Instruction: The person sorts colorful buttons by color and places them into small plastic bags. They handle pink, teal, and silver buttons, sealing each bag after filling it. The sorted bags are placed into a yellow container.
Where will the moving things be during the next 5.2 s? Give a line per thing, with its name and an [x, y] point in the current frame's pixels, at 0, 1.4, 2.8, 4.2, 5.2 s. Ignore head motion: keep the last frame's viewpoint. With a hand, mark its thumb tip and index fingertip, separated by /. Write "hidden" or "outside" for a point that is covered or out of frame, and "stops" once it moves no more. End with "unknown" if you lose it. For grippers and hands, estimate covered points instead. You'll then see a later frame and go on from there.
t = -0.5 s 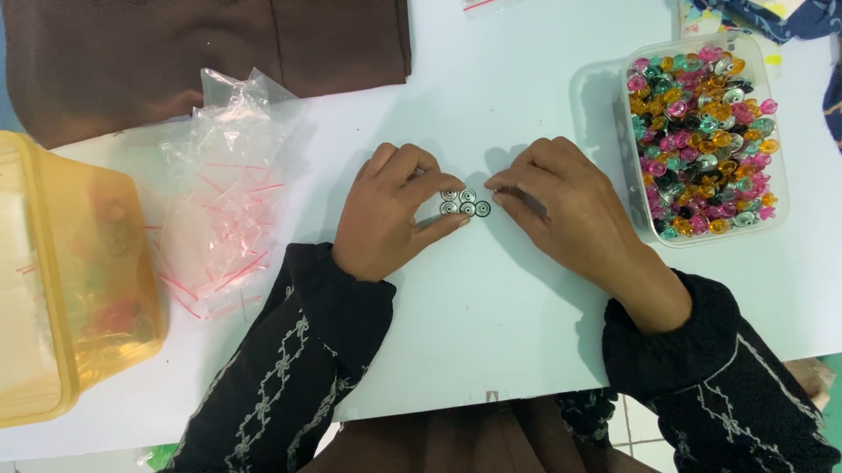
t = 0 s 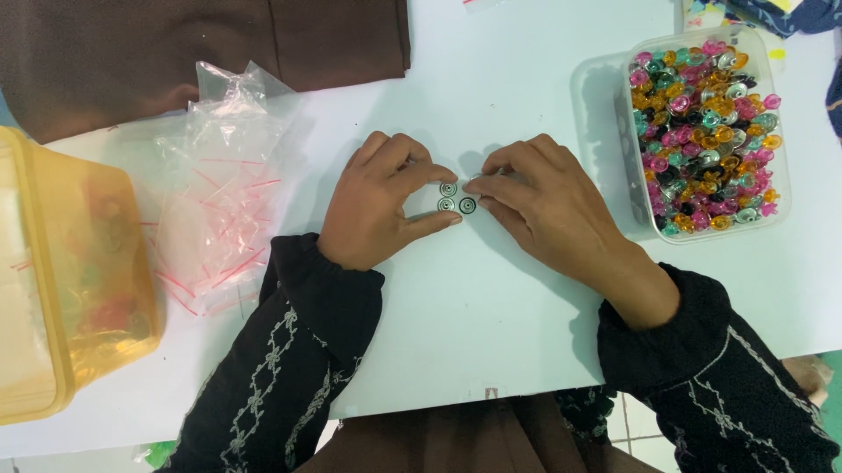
cluster of silver buttons: [458, 198] [478, 195] [471, 200] [470, 198] [461, 200]
left hand: [454, 210]/[452, 181] [475, 211]/[460, 175] [463, 214]/[445, 191] stops
right hand: [484, 195]/[476, 190] [504, 211]/[485, 172] [497, 209]/[485, 181] [495, 214]/[482, 176] [474, 205]/[468, 188]

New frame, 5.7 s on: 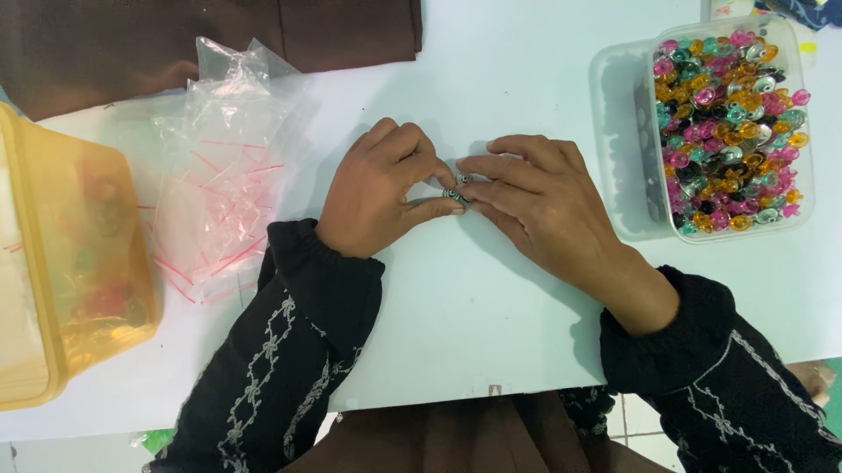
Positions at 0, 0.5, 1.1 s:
cluster of silver buttons: [462, 191] [492, 181] [491, 179]
right hand: [468, 197]/[460, 184] [508, 206]/[498, 155] [520, 187]/[509, 159]

